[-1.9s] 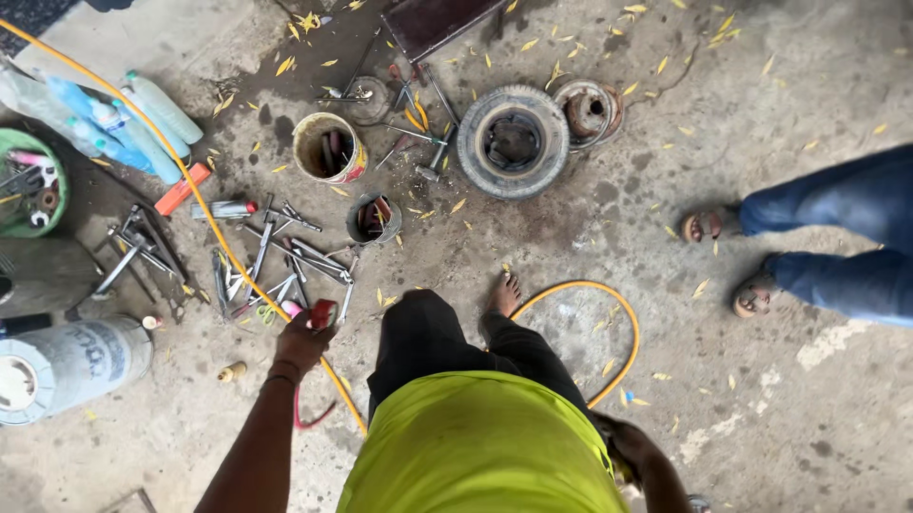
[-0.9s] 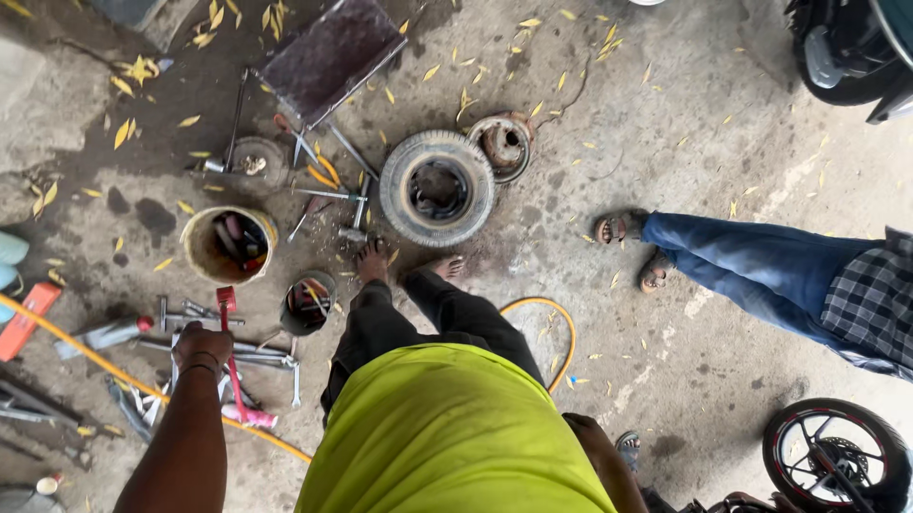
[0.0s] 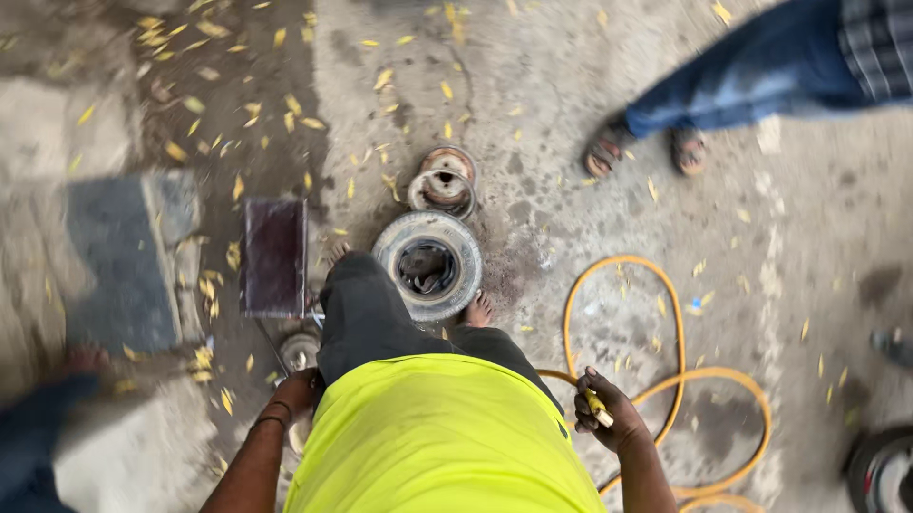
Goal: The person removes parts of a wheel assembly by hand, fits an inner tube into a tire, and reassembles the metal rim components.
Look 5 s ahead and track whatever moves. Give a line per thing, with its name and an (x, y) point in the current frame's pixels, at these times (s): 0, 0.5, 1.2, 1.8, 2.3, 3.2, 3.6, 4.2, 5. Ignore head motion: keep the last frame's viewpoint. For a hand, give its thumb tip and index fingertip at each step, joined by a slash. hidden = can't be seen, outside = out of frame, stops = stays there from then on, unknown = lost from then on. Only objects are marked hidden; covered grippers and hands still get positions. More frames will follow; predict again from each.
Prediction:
orange air hose with yellow nozzle: (679, 376) (603, 373) (571, 346) (497, 349) (475, 348) (398, 337) (404, 344) (409, 341) (425, 357)
left hand: (325, 377)/(331, 369) (318, 143)/(325, 130) (293, 271)/(290, 274) (358, 276)/(368, 273) (403, 286)/(412, 280) (418, 285)/(432, 292) (454, 238)/(478, 231) (431, 237)/(447, 236) (433, 247)/(448, 215)
right hand: (589, 370)/(584, 390) (456, 417)/(442, 425) (310, 412)/(295, 432) (344, 281)/(330, 282) (341, 290)/(339, 290) (340, 437)/(339, 431) (330, 445)/(332, 447) (338, 360)/(351, 368) (364, 271)/(401, 272)

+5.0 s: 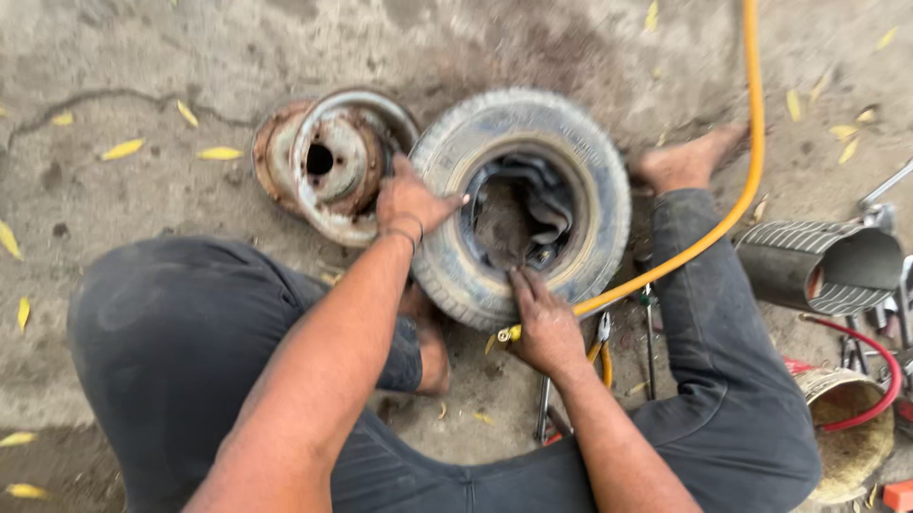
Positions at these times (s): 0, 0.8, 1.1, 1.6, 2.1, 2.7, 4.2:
black rubber inner tube: (525, 207) (541, 199) (535, 191) (529, 199) stops
orange air hose with yellow nozzle: (720, 228) (705, 206) (709, 229) (731, 246) (768, 240) (749, 242) (752, 230)
left hand: (466, 200)/(400, 166) (522, 236)/(532, 227) (501, 255)/(505, 246) (520, 260)/(525, 254) (519, 254)/(522, 254) (518, 256)/(521, 252) (515, 267)/(518, 257)
right hand: (506, 341)/(516, 268) (475, 353)/(464, 321) (496, 319)/(505, 288) (609, 407)/(603, 362) (553, 274)/(560, 259) (534, 261)/(542, 249) (532, 268)/(536, 258)

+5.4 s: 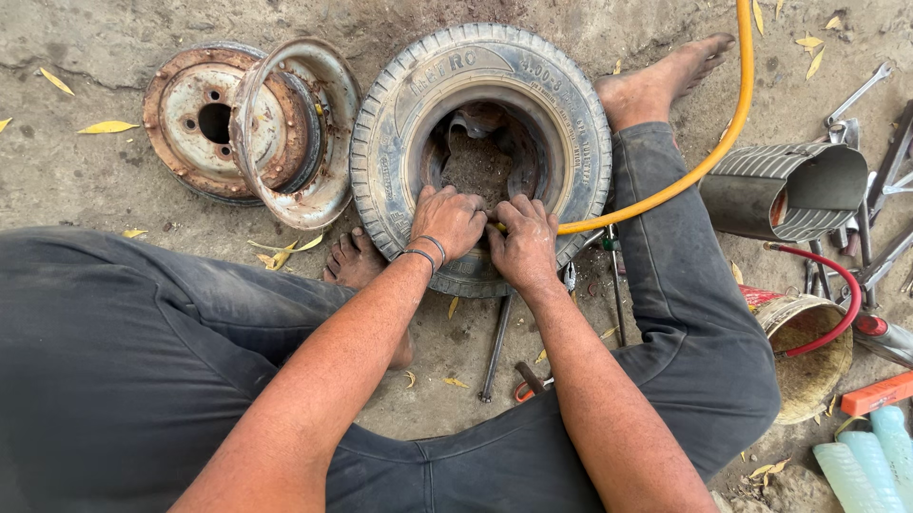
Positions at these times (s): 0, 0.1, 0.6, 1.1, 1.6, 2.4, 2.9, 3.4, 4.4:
small worn tire: (479, 157) (479, 158) (480, 157) (483, 158) (484, 162) (488, 164) (517, 153) (503, 109) (526, 126)
black rubber inner tube: (482, 151) (482, 152) (483, 151) (487, 152) (482, 162) (484, 168) (502, 139) (509, 163) hidden
left hand: (480, 214)/(480, 215) (480, 215)/(480, 216) (483, 203)/(483, 206) (495, 209)/(485, 199) (499, 230)/(505, 227) (529, 257)/(512, 240) (582, 195)/(549, 199) (528, 74)/outside (596, 180)/(502, 62)
right hand: (491, 232)/(492, 220) (491, 232)/(491, 220) (495, 225)/(497, 214) (522, 298)/(531, 284) (524, 266)/(538, 277) (542, 254)/(543, 259) (696, 179)/(662, 185) (513, 231)/(520, 225) (459, 267)/(455, 230)

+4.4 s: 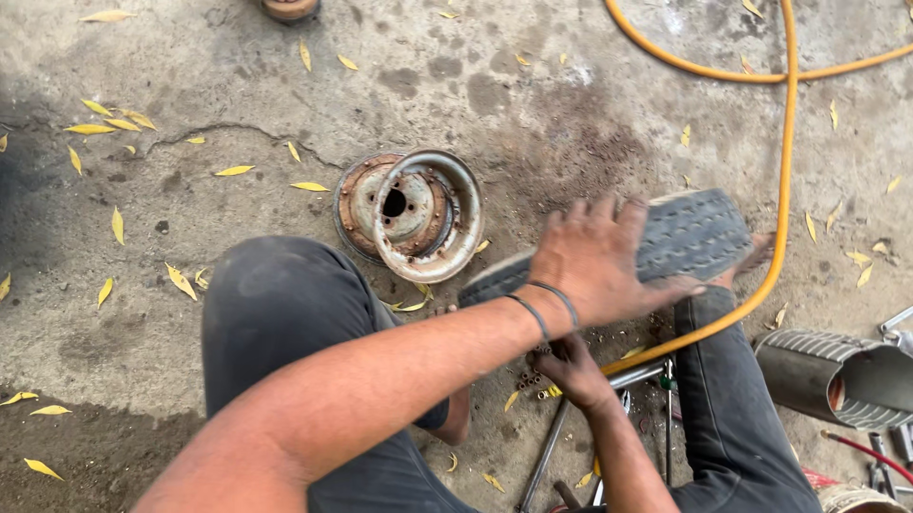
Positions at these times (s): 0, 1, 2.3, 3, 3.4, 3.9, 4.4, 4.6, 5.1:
small worn tire: (628, 256) (640, 291) (635, 287) (638, 293) (640, 293) (640, 292) (639, 290) (637, 291) (630, 287)
rusty wheel hub drum: (391, 207) (390, 202) (360, 139) (360, 139) (361, 136) (361, 136) (362, 136) (363, 134) (378, 117)
silver metal rim ring: (428, 215) (443, 231) (438, 208) stops
left hand: (696, 298)/(630, 208) (420, 172)/(412, 191) (390, 136)/(383, 145) (392, 139)/(384, 152) (393, 138)/(386, 151) (394, 140)/(387, 149) (392, 138)/(387, 147) (386, 135)/(386, 148) (463, 146)/(449, 142)
right hand: (534, 362)/(534, 330) (657, 359)/(637, 323) (657, 343)/(641, 318) (650, 347)/(635, 315) (650, 348)/(636, 313) (649, 351)/(633, 315) (646, 351)/(631, 312) (644, 354)/(623, 316) (630, 352)/(612, 311)

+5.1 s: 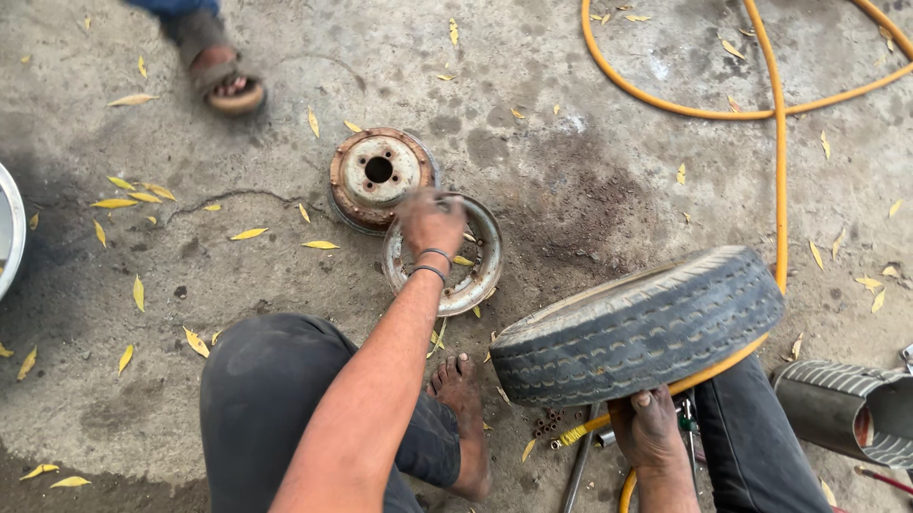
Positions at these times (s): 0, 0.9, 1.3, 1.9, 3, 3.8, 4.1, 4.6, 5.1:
small worn tire: (638, 328) (609, 299) (585, 286) (639, 327) (646, 321) (635, 327) (637, 339) stops
black rubber inner tube: hidden (632, 337) (629, 301) hidden hidden hidden hidden hidden hidden
left hand: (465, 199)/(451, 196) (610, 272)/(570, 260) (575, 265)/(552, 257) (646, 312)/(615, 282) (658, 317)/(614, 271) (649, 307)/(603, 280) (671, 326)/(620, 277) (669, 316)/(625, 278) (668, 324)/(625, 274)
right hand: (644, 396)/(623, 352) (581, 363)/(561, 333) (557, 376)/(560, 325) (669, 384)/(613, 334) (703, 367)/(651, 332) (694, 372)/(642, 336) (731, 375)/(675, 322) (713, 380)/(659, 329) (709, 375)/(655, 323)

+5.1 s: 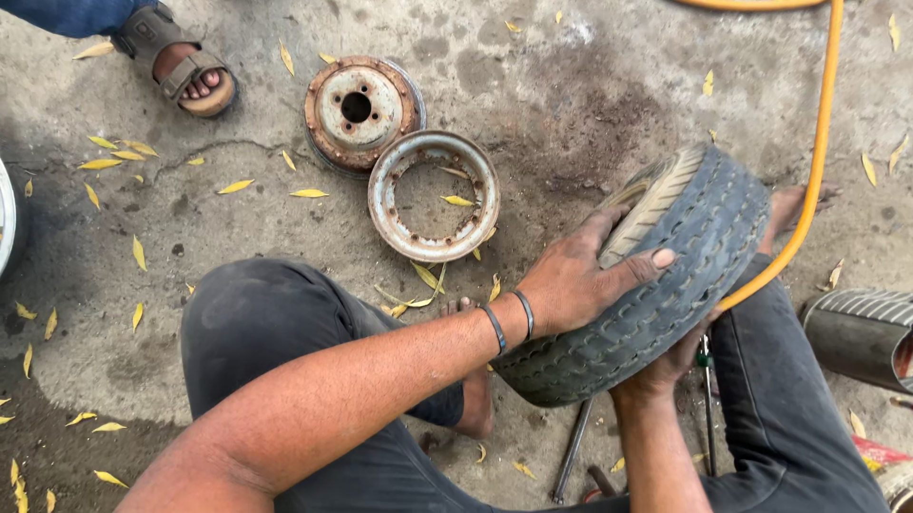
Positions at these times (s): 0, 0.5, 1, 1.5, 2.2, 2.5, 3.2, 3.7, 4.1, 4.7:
small worn tire: (635, 275) (639, 267) (639, 258) (636, 259) (643, 256) (647, 266) (641, 275) stops
left hand: (665, 261)/(625, 206) (665, 255)/(627, 210) (659, 235)/(618, 205) (665, 241)/(617, 202) (667, 240)/(623, 196) (673, 248)/(627, 214) (677, 239)/(634, 199) (667, 249)/(623, 206) (677, 237)/(635, 198) (670, 234)/(623, 200)
right hand: (718, 314)/(662, 259) (723, 312)/(674, 258) (716, 307)/(668, 260) (720, 302)/(666, 256) (723, 299)/(665, 252) (735, 309)/(679, 256) (736, 314)/(678, 262) (737, 310)/(681, 258) (737, 313)/(679, 263) (720, 316)/(667, 267)

